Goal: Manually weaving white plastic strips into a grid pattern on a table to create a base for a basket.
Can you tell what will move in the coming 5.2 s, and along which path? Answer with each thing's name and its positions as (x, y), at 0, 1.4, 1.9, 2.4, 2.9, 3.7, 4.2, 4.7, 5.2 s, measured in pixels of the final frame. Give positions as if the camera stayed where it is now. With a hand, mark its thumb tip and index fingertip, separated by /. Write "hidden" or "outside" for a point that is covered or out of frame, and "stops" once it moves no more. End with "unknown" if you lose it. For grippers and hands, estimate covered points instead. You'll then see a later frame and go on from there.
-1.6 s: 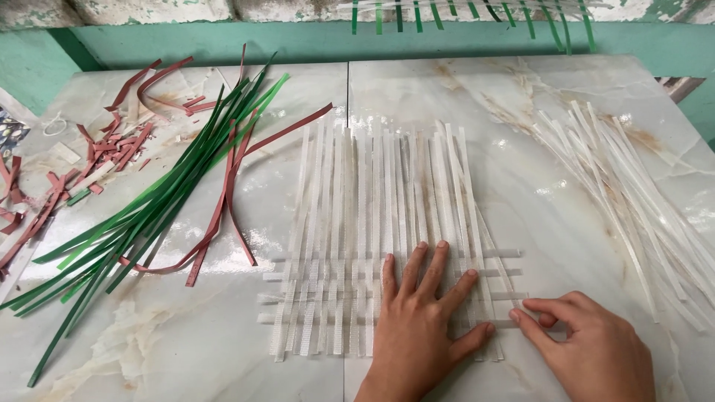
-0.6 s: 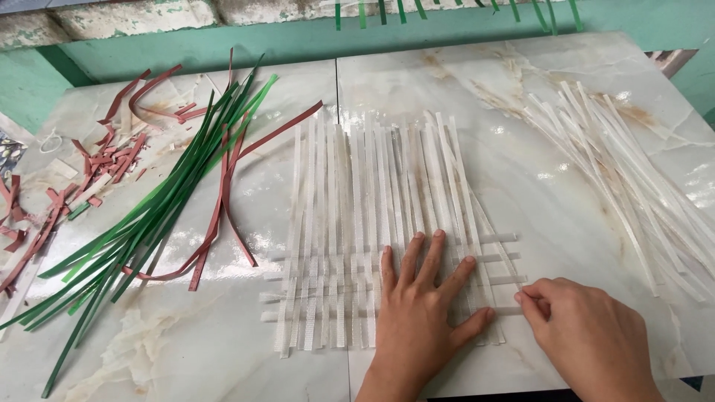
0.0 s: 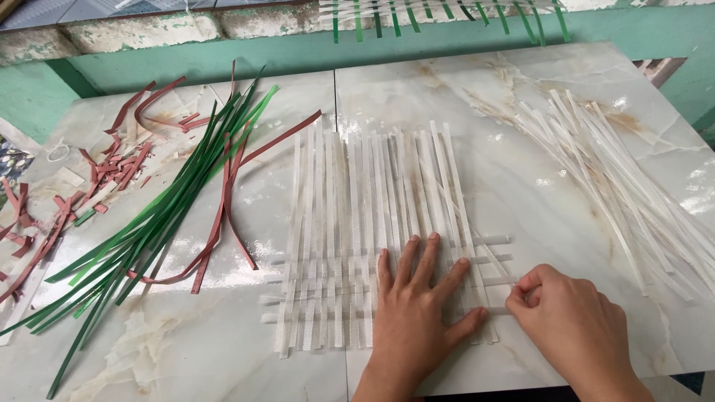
right hand: (514, 296)/(523, 302) (510, 329)/(497, 305) (507, 339)/(494, 310) (504, 303)/(495, 287) (471, 240)/(460, 224) (470, 242)/(465, 217) (470, 242)/(460, 225) (479, 242)/(465, 216) (486, 264)/(483, 199)

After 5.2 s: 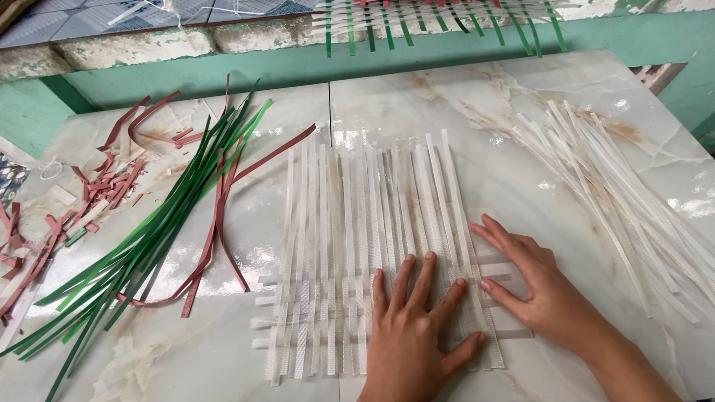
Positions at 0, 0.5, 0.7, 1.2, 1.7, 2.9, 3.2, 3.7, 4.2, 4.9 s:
right hand: (485, 287)/(480, 219) (484, 286)/(487, 213) (483, 285)/(488, 215) (478, 290)/(490, 218) (481, 289)/(469, 240) (474, 288)/(454, 250) (469, 286)/(447, 255) (467, 287)/(447, 254) (466, 289)/(449, 252) (675, 257)/(665, 256)

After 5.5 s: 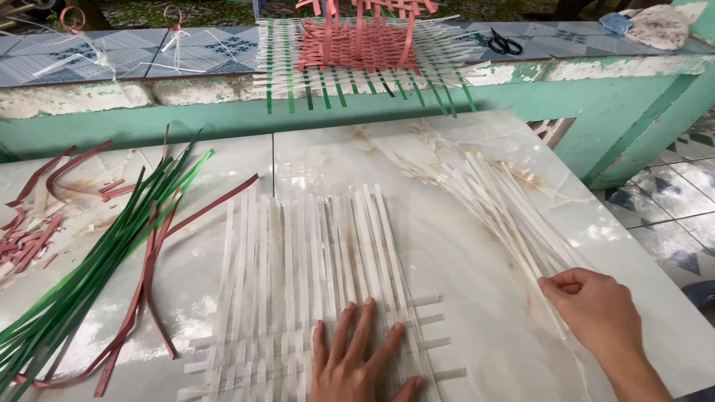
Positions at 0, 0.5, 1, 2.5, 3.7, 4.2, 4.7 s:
white plastic strip: (512, 243) (549, 135) (469, 200) (409, 241) (427, 225) (436, 238) (439, 241)
right hand: (544, 282)/(550, 292) (549, 243)/(539, 238) (478, 248)/(471, 216) (421, 281)/(419, 275) (424, 297)/(434, 300) (432, 298)/(439, 310) (438, 300)/(435, 306)

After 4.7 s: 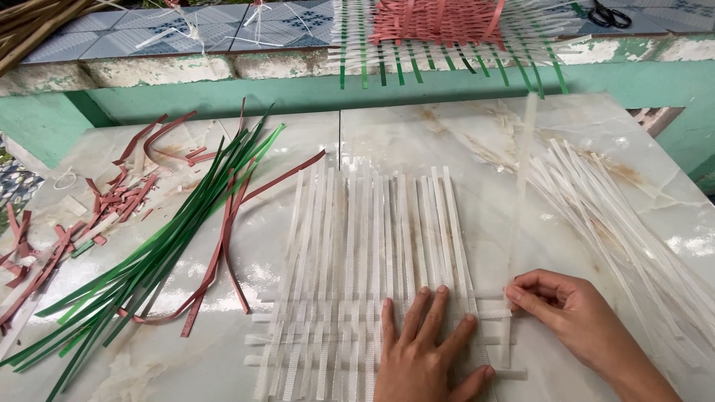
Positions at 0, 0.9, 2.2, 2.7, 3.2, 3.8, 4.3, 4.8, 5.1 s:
white plastic strip: (517, 232) (500, 281) (485, 282) (473, 283) (475, 284) hidden hidden hidden hidden
left hand: (492, 370)/(474, 318) (491, 373)/(473, 319) (492, 374)/(473, 320) (491, 374)/(473, 321) (494, 374)/(476, 320) (360, 340)/(340, 297) (318, 333)/(282, 290) (261, 352)/(250, 319) (247, 356)/(243, 325)
right hand: (510, 294)/(505, 300) (506, 297)/(506, 320) (489, 330)/(483, 284) (487, 335)/(473, 289) (484, 334)/(476, 287) (527, 297)/(521, 282) (553, 316)/(543, 286) (610, 312)/(601, 292) (609, 317)/(605, 298)

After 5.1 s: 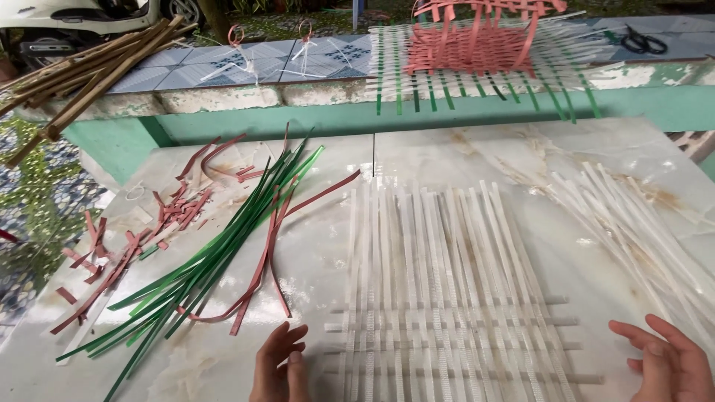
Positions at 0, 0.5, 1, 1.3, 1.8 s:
left hand: (293, 355)/(289, 327) (439, 391)/(429, 367) outside/(422, 349) (407, 373)/(378, 320) (369, 298)/(313, 254)
right hand: (652, 342)/(647, 323) (588, 344)/(581, 319) (582, 353)/(572, 333) (564, 364)/(562, 340) (562, 365)/(562, 334)

